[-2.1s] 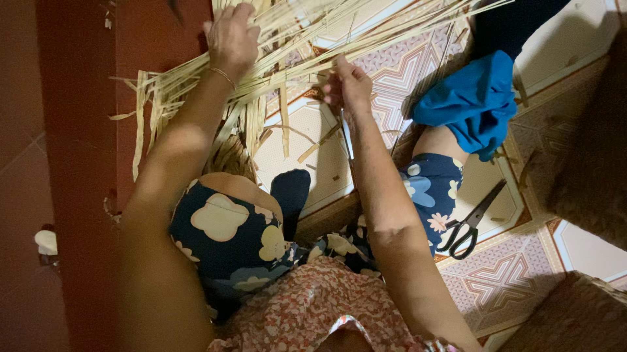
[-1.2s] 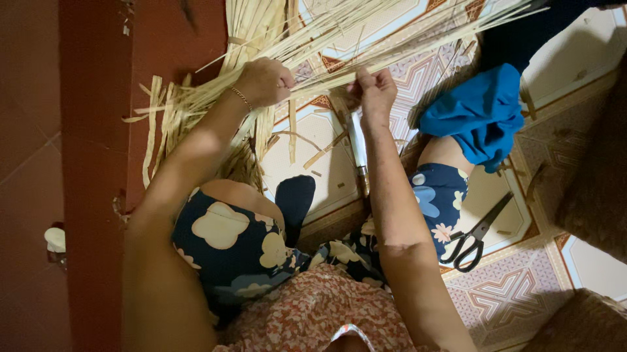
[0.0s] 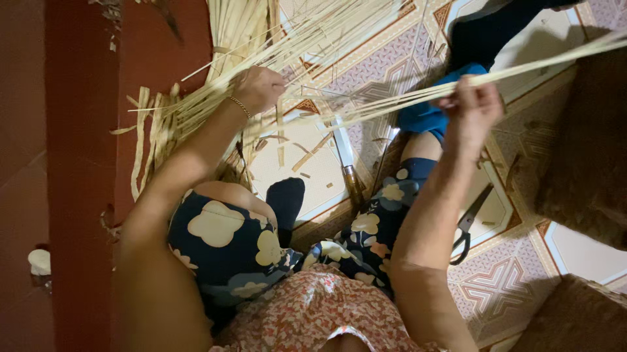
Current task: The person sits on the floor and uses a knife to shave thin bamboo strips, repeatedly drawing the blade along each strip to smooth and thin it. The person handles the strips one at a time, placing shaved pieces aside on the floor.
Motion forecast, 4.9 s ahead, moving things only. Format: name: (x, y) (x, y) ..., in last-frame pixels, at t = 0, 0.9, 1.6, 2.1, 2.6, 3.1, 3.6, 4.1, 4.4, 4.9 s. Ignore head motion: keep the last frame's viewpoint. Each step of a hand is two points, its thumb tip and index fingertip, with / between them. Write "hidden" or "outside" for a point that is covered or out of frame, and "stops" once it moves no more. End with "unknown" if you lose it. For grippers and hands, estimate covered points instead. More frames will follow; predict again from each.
knife with wooden handle: (347, 162) (352, 159) (341, 99) (440, 63) (496, 118) (429, 143) (481, 142) (503, 134) (504, 145) (606, 159)
small bunch of bamboo strips: (456, 88) (408, 119) stops
thin bamboo strip: hidden hidden hidden (487, 11) outside (578, 72) (615, 92) (599, 92) (473, 101) (447, 108)
left hand: (281, 87)/(282, 93) (276, 85)/(283, 88) (289, 87)/(290, 87) (269, 100)/(272, 100) (367, 84)/(372, 58) (388, 106)/(397, 94) (386, 116)/(384, 111) (380, 117)/(385, 104) (376, 111)/(375, 109) (353, 105)/(352, 102)
right hand: (464, 77)/(462, 82) (347, 162)/(364, 145) (338, 92)/(344, 63) (437, 55)/(472, 10) (487, 99)/(524, 46) (425, 122)/(424, 94) (475, 120)/(470, 106) (488, 109)/(486, 108) (493, 118)/(495, 111) (592, 135)/(588, 124)

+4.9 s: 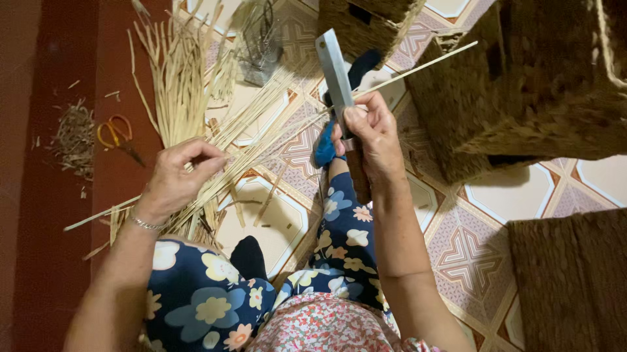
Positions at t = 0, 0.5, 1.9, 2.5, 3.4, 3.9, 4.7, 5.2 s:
knife with wooden handle: (347, 115) (419, 109) (323, 127) (279, 156) (317, 126) (376, 113) (293, 204) (292, 207)
blue cloth: (327, 143) (327, 143) (327, 143) (327, 143) (327, 143) (327, 143) (327, 143) (343, 127)
thin bamboo strip: (274, 134) (242, 150) (285, 130) (305, 123) (263, 144) (247, 149) (203, 132) (214, 120)
left hand: (220, 161)/(220, 160) (209, 159)/(207, 157) (235, 158)/(238, 159) (252, 152)/(256, 153) (230, 164)/(235, 158) (214, 165)/(222, 158) (191, 140)/(193, 134) (191, 145)/(191, 137)
right hand: (350, 109)/(352, 105) (413, 101)/(416, 98) (334, 120)/(334, 111) (285, 149)/(285, 139) (332, 117)/(332, 114) (383, 104)/(382, 103) (290, 184)/(296, 176) (342, 136)/(341, 122)

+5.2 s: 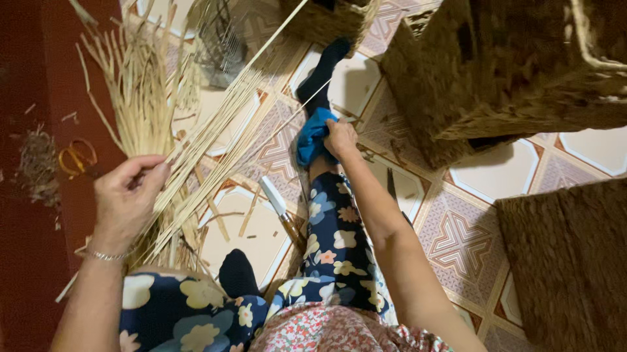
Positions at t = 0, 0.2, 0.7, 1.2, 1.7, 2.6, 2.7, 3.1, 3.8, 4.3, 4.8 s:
knife with wooden handle: (284, 217) (284, 217) (284, 217) (284, 217) (282, 214) (188, 228) (209, 206) (209, 192) (195, 206) (198, 214) (196, 217)
blue cloth: (316, 137) (338, 88) hidden hidden hidden hidden hidden hidden hidden hidden hidden
thin bamboo strip: (186, 140) (186, 141) (183, 156) (158, 156) (177, 163) (231, 142) (243, 128) (222, 151) (249, 120) (246, 132) (230, 152)
left hand: (165, 169)/(165, 161) (164, 168)/(164, 160) (171, 168)/(172, 160) (153, 163)/(155, 158) (174, 171)/(174, 166) (202, 171)/(207, 166) (203, 173)/(207, 168) (177, 199)/(186, 191) (176, 206)/(181, 195) (197, 199)/(201, 191) (186, 205)/(195, 199)
right hand: (326, 136)/(324, 121) (368, 94)/(364, 74) (358, 89)/(356, 74) (293, 152)/(296, 140) (283, 213)/(290, 193) (219, 183)/(211, 157) (232, 168)/(229, 149) (245, 148)/(241, 134) (230, 164)/(232, 150) (220, 181)/(225, 162) (223, 180)/(225, 169)

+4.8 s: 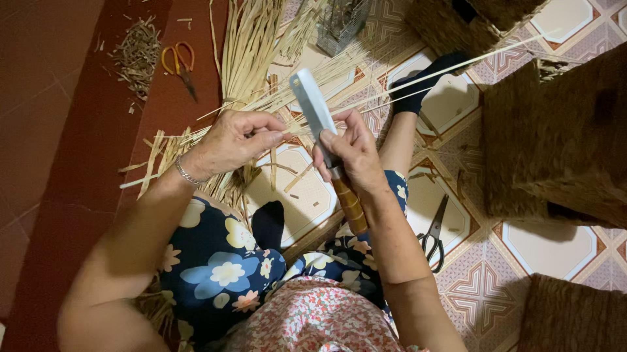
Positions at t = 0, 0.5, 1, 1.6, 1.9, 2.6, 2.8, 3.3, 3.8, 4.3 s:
knife with wooden handle: (329, 153) (381, 128) (346, 147) (407, 129) (398, 137) (324, 147) (346, 130) (320, 147) (353, 131) (392, 122)
thin bamboo strip: (343, 110) (299, 119) (263, 138) (247, 134) (216, 69) (281, 97) (376, 77) (349, 79) (389, 74) (353, 91)
left hand: (280, 138)/(288, 137) (255, 137)/(261, 134) (278, 137)/(284, 132) (259, 131)/(266, 129) (222, 64)/(220, 65) (251, 99)/(255, 93) (278, 126)/(282, 129) (281, 111)/(284, 109) (266, 126)/(273, 122) (248, 128)/(254, 121)
right hand: (326, 132)/(330, 123) (381, 102)/(390, 98) (342, 125)/(348, 115) (417, 101)/(422, 93) (406, 112)/(406, 98) (321, 125)/(316, 101) (342, 104)/(345, 84) (314, 123)/(315, 102) (351, 105)/(357, 93) (391, 91)/(398, 85)

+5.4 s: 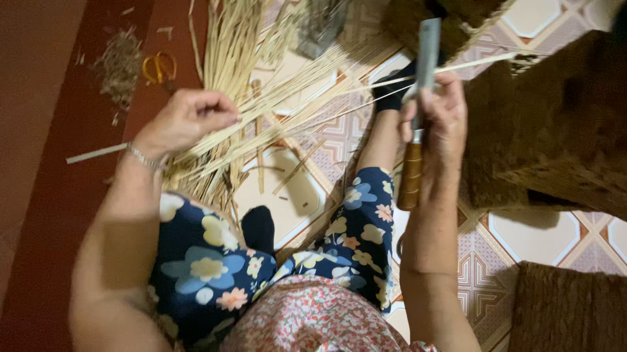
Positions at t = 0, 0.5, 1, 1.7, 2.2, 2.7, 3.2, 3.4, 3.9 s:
knife with wooden handle: (419, 115) (443, 113) (430, 133) (414, 128) (387, 142) (400, 142) (471, 137) (424, 160) (398, 180)
thin bamboo strip: (294, 105) (256, 102) (162, 102) (336, 102) (321, 114) (327, 117) (257, 87) (193, 79) (138, 77)
left hand: (233, 123)/(236, 120) (218, 116)/(222, 111) (194, 100)/(196, 98) (226, 130)/(230, 124) (297, 122)/(302, 124) (298, 125)/(302, 129) (259, 103)/(260, 108) (243, 76)/(246, 78) (228, 68)/(233, 70)
right hand: (425, 91)/(432, 79) (452, 91)/(456, 87) (434, 109)/(437, 94) (418, 103)/(424, 81) (381, 120)/(386, 114) (404, 120)/(411, 110) (485, 108)/(489, 100) (430, 138)/(425, 118) (400, 158)/(396, 144)

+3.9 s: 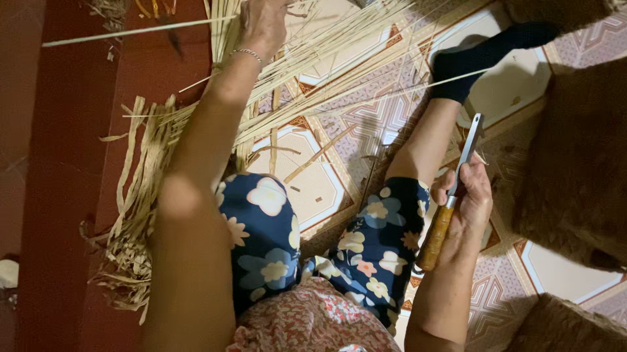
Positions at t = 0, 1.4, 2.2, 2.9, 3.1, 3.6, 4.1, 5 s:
knife with wooden handle: (454, 191) (435, 191) (440, 196) (542, 178) (504, 176) (502, 173) (456, 176) (519, 185)
thin bamboo strip: (181, 25) (287, 48) stops
thin bamboo strip: hidden (341, 106) (373, 105) (587, 128) (604, 112) (581, 107) (529, 121) (404, 105)
left hand: (280, 6)/(285, 7) (292, 104)/(295, 95) (365, 106)/(363, 109) (391, 120)/(396, 113) (397, 118)/(397, 116) (376, 118)/(380, 115) (392, 111)/(393, 111) (370, 96)/(371, 91)
right hand: (466, 169)/(463, 148) (446, 166)/(441, 150) (455, 172)/(447, 144) (573, 152)/(580, 115) (518, 154)/(521, 115) (521, 142)/(530, 114) (463, 147)/(466, 127) (549, 161)/(561, 139)

